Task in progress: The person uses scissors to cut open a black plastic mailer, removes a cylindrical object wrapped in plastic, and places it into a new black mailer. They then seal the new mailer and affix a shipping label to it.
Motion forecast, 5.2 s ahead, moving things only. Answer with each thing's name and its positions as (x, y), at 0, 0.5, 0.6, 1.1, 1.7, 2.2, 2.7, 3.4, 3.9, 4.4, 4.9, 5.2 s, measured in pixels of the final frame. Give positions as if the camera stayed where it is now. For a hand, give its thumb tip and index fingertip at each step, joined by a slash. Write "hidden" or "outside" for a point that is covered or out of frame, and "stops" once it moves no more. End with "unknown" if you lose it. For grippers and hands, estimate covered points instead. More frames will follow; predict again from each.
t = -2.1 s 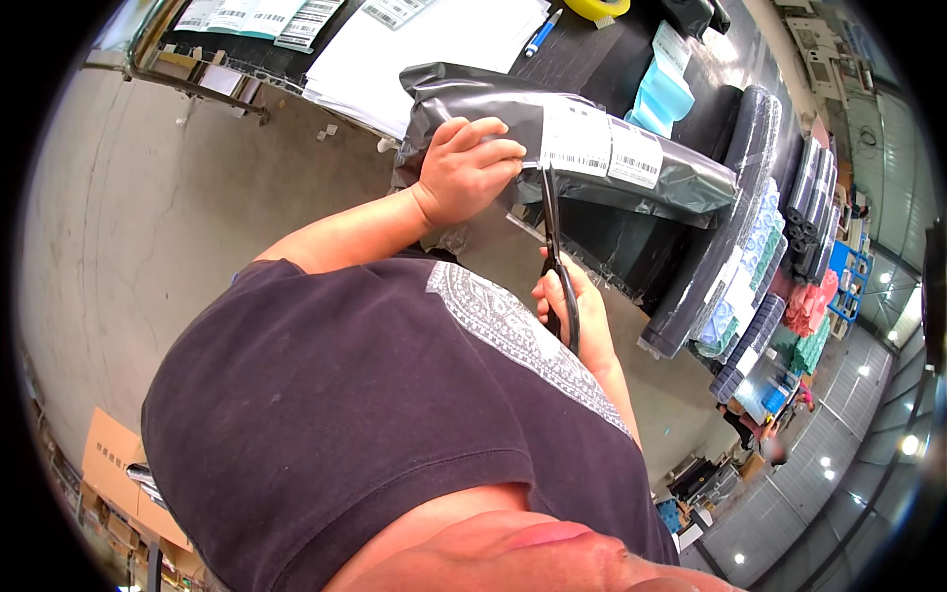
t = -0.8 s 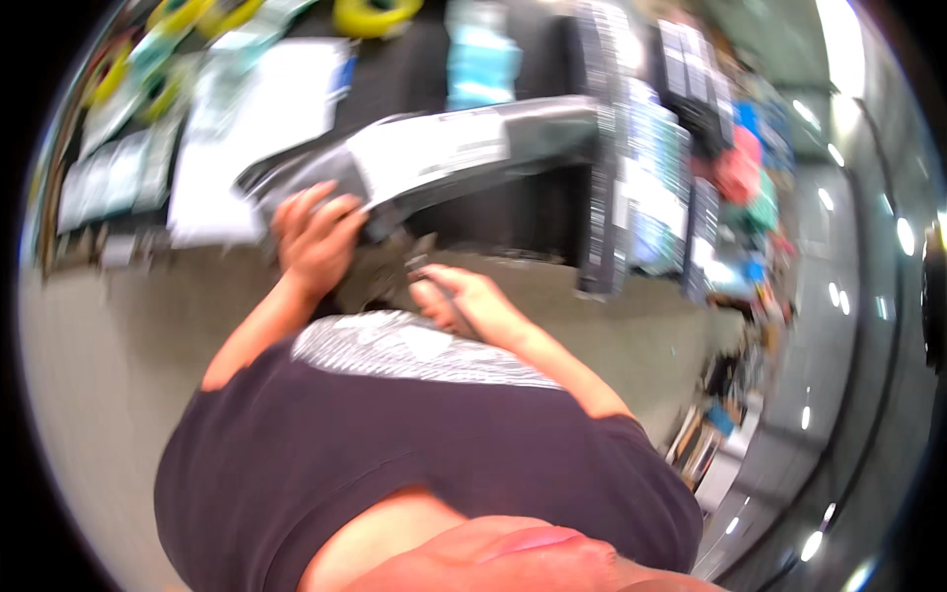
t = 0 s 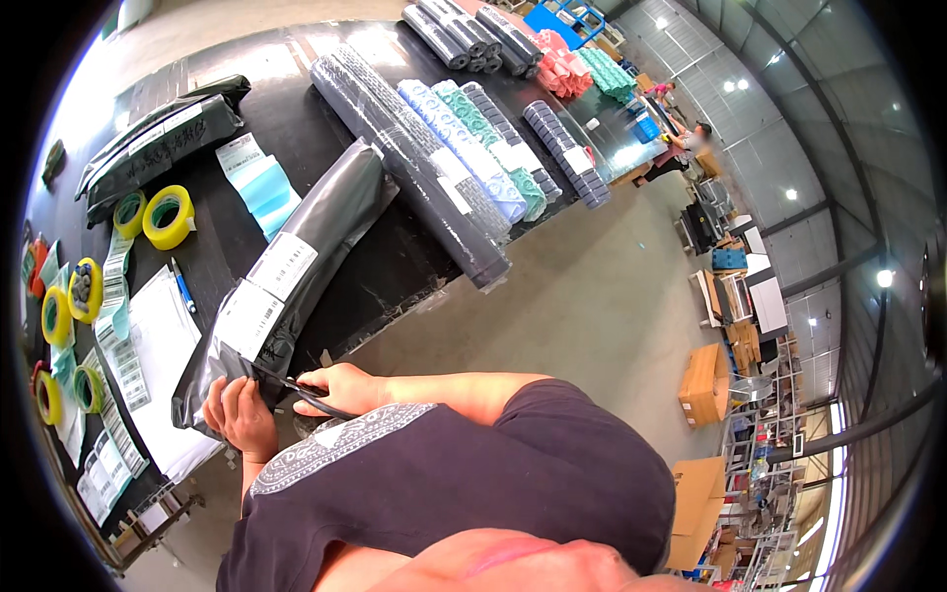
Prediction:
black scissors: (300, 391) (301, 385) (293, 388) (305, 374) (301, 374) (304, 373) (297, 375) (292, 379) (290, 368) (281, 370) stops
black plastic mailer with white labels: (274, 296) (277, 295) (270, 293) (258, 323) (254, 326) (255, 331) (261, 321) (256, 322) (256, 329) (251, 336) stops
left hand: (250, 385)/(248, 381) (255, 383)/(254, 380) (250, 387)/(250, 384) (267, 388)/(266, 385) (270, 388)/(266, 386) (276, 390)/(271, 388) (256, 366)/(227, 352) (235, 362)/(230, 364) (252, 372)/(249, 373) (245, 373)/(243, 376) (247, 376)/(243, 379) (241, 376)/(235, 380)
right hand: (297, 409)/(304, 400) (299, 404)/(297, 383) (295, 405)/(289, 387) (307, 397)/(304, 378) (301, 394)/(296, 380) (298, 392)/(298, 380) (297, 387)/(296, 382) (294, 394)/(298, 392) (288, 384)/(306, 384) (278, 386)/(300, 386) (274, 384)/(297, 386) (273, 388)/(291, 386)

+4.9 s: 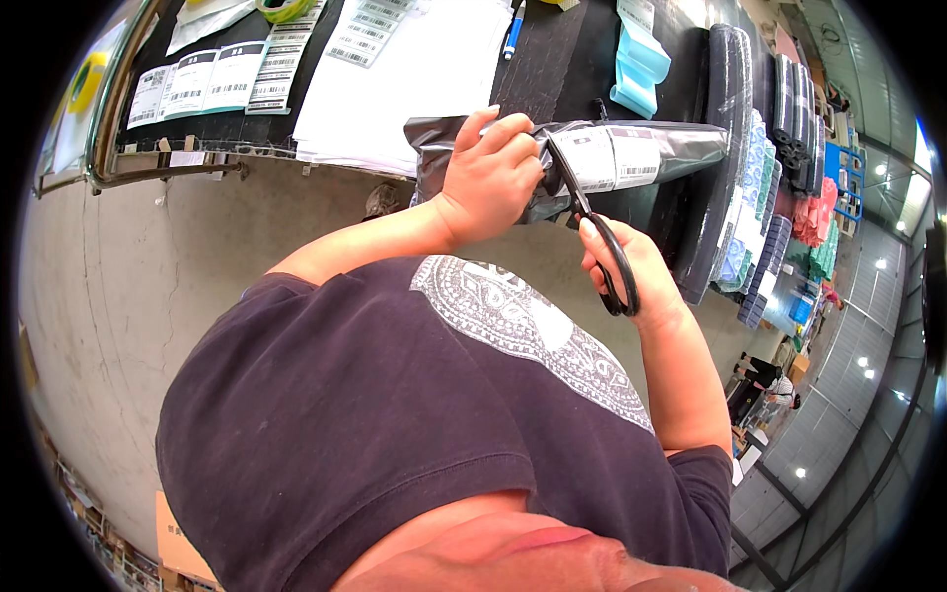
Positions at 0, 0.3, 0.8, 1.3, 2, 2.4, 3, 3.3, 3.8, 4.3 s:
black scissors: (583, 210) (585, 209) (604, 263) (618, 175) (614, 257) (603, 263) (578, 283) (570, 267) (580, 252) (590, 244)
left hand: (533, 173)/(531, 171) (528, 166)/(526, 165) (528, 137)/(573, 120) (556, 156)/(572, 161) (547, 220)/(559, 214) (530, 166)/(530, 180) (559, 180)/(555, 184) (561, 179)/(558, 180) (567, 183)/(564, 183) (563, 188)/(563, 190)
right hand: (580, 222)/(573, 234) (577, 224)/(571, 230) (581, 290)/(596, 254) (608, 153)/(629, 164) (608, 264)/(600, 248) (600, 276)/(586, 255) (588, 298)/(561, 287) (575, 280)/(551, 267) (586, 263)/(559, 252) (594, 249)/(570, 241)

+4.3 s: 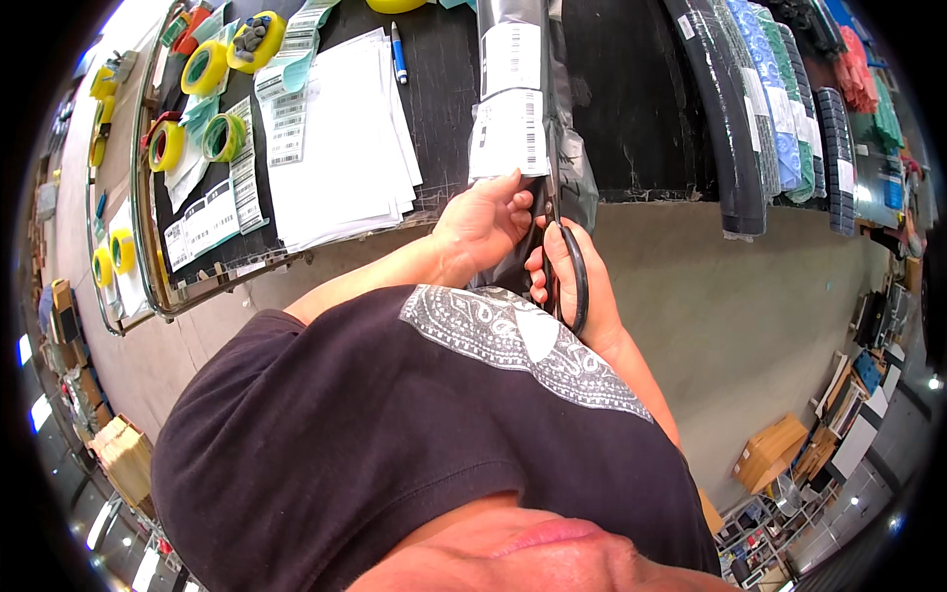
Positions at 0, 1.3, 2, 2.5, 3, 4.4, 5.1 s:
black scissors: (553, 219) (558, 188) (558, 193) (557, 188) (563, 187) (560, 194) (549, 185)
black plastic mailer with white labels: (522, 133) (518, 133) (516, 132) (514, 131) (519, 127) (517, 114) (516, 116)
right hand: (551, 224)/(536, 224) (555, 191)/(543, 198) (557, 203)/(544, 208) (561, 196)/(547, 211) (564, 198)/(548, 209) (572, 200)/(544, 219) (563, 182)/(531, 206)

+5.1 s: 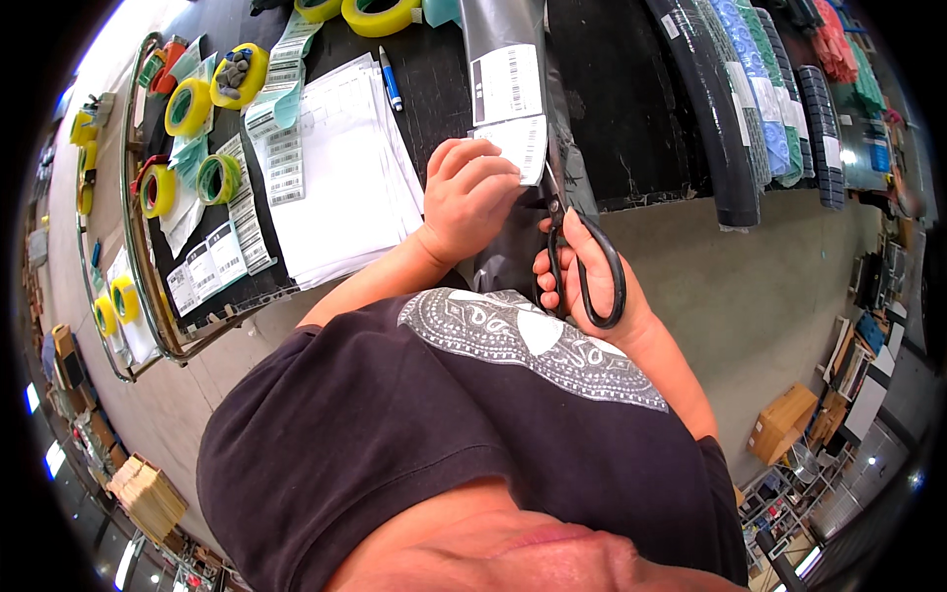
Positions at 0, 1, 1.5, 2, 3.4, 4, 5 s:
black scissors: (559, 212) (553, 209) (562, 212) (559, 193) (563, 100) (571, 67) (610, 41)
black plastic mailer with white labels: (521, 145) (519, 142) (517, 139) (519, 136) (520, 130) (523, 128) (539, 112)
left hand: (514, 186)/(513, 182) (512, 189)/(511, 183) (505, 176)/(496, 174) (506, 173)/(496, 171) (518, 184)/(513, 179) (506, 169)/(500, 168) (540, 85)/(493, 53)
right hand: (574, 210)/(543, 232) (544, 215)/(534, 226) (559, 223)/(544, 229) (545, 200)/(539, 212) (560, 97)/(553, 128) (564, 69)/(568, 98) (621, 43)/(607, 49)

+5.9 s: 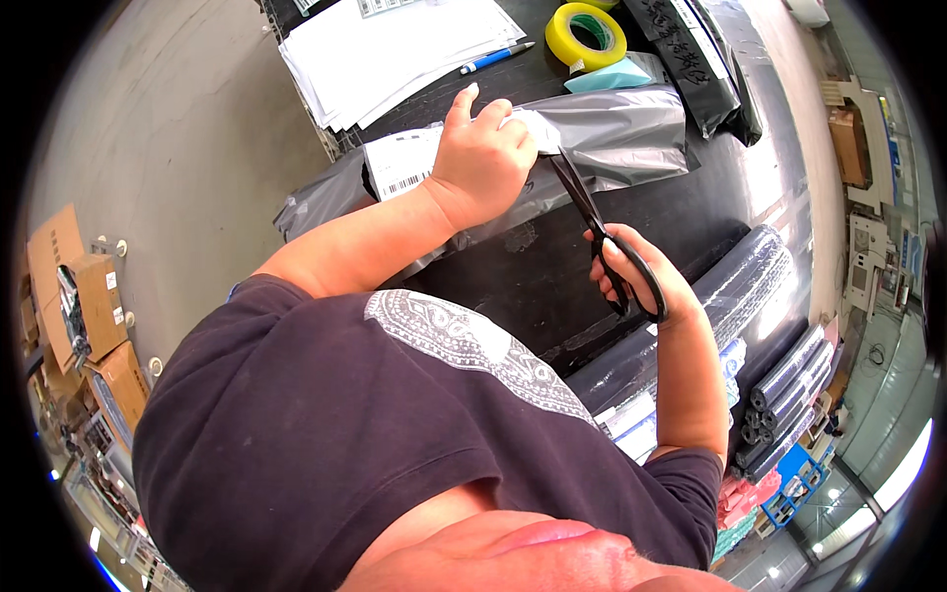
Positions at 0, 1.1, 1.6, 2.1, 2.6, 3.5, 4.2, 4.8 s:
black scissors: (596, 229) (599, 213) (592, 198) (592, 202) (592, 210) (595, 218) (547, 262) (495, 212)
black plastic mailer with white labels: (488, 170) (475, 164) (467, 166) (468, 176) (474, 188) (471, 198) (489, 185) (464, 176)
left hand: (518, 155)/(520, 143) (528, 178)/(532, 164) (535, 185)/(538, 173) (545, 208)/(546, 196) (552, 224)/(554, 212) (553, 234)/(554, 224) (463, 182)/(491, 118) (423, 146)/(487, 122)
right hand: (601, 242)/(589, 238) (599, 220)/(594, 232) (595, 203)/(589, 220) (594, 201)/(591, 230) (597, 212)/(591, 239) (595, 216)/(591, 245) (545, 267)/(537, 272) (431, 204)/(497, 210)

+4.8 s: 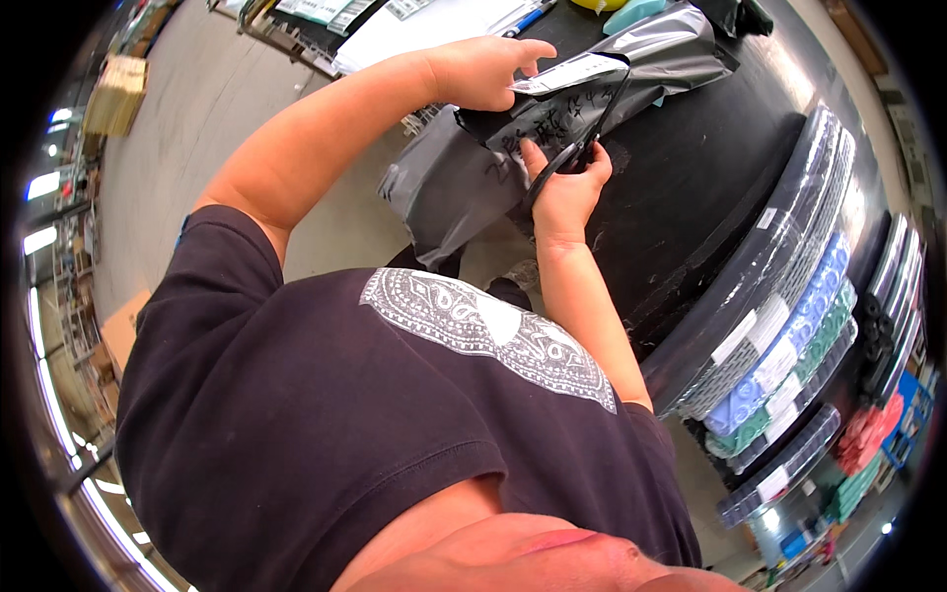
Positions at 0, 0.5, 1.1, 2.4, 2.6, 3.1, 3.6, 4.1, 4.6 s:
black scissors: (586, 142) (609, 185) (622, 195) (574, 143) (572, 136) (573, 129) (575, 121) (564, 116) (573, 115)
black plastic mailer with white labels: (547, 112) (562, 120) (581, 115) (560, 114) (558, 113) (555, 109) (551, 96) stops
left hand: (503, 91)/(550, 59) (545, 91)/(547, 96) (539, 61)/(548, 76) (555, 85)/(572, 86) (558, 85)/(574, 88) (548, 72)/(565, 72) (517, 82)/(543, 73) (525, 81)/(545, 70) (535, 65)/(546, 65)
right hand: (526, 146)/(587, 145) (559, 175)/(603, 174) (571, 192)/(615, 185) (537, 178)/(604, 162) (538, 173)/(599, 156) (545, 166)/(599, 140) (548, 164)/(606, 136) (547, 149)/(589, 147) (566, 155)/(601, 149)

